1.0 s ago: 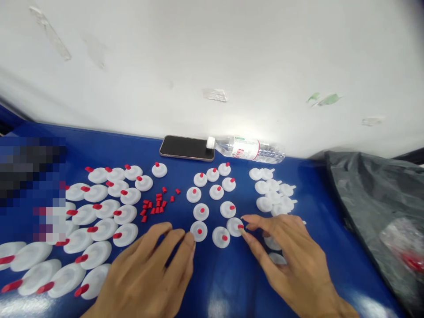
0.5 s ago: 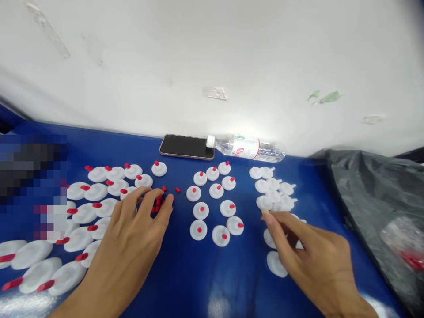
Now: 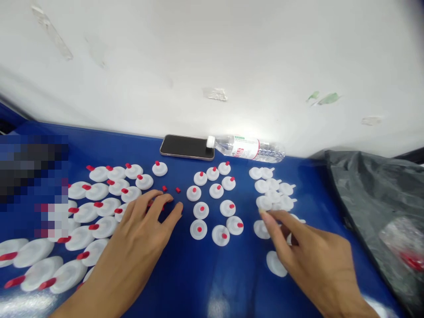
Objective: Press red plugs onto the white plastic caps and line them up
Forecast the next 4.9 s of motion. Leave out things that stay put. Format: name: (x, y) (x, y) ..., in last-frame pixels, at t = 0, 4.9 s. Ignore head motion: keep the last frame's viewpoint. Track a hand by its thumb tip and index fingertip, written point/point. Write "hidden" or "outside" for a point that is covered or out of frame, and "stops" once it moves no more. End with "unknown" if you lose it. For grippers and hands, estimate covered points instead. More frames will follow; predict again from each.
white plastic cap: (262, 229) (241, 212)
left hand: (153, 224)/(180, 209) (148, 220)/(172, 214)
right hand: (264, 216)/(266, 215) (274, 203)/(272, 195)

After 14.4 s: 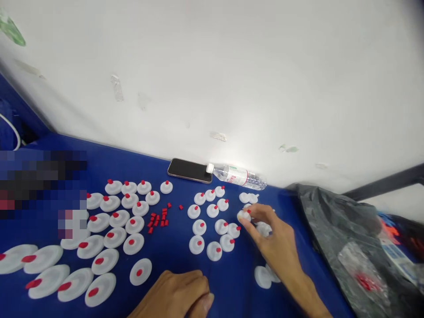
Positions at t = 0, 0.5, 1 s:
white plastic cap: hidden (249, 209) (265, 210)
right hand: (243, 217)/(247, 213) (250, 208)/(249, 203) (276, 214)/(275, 218)

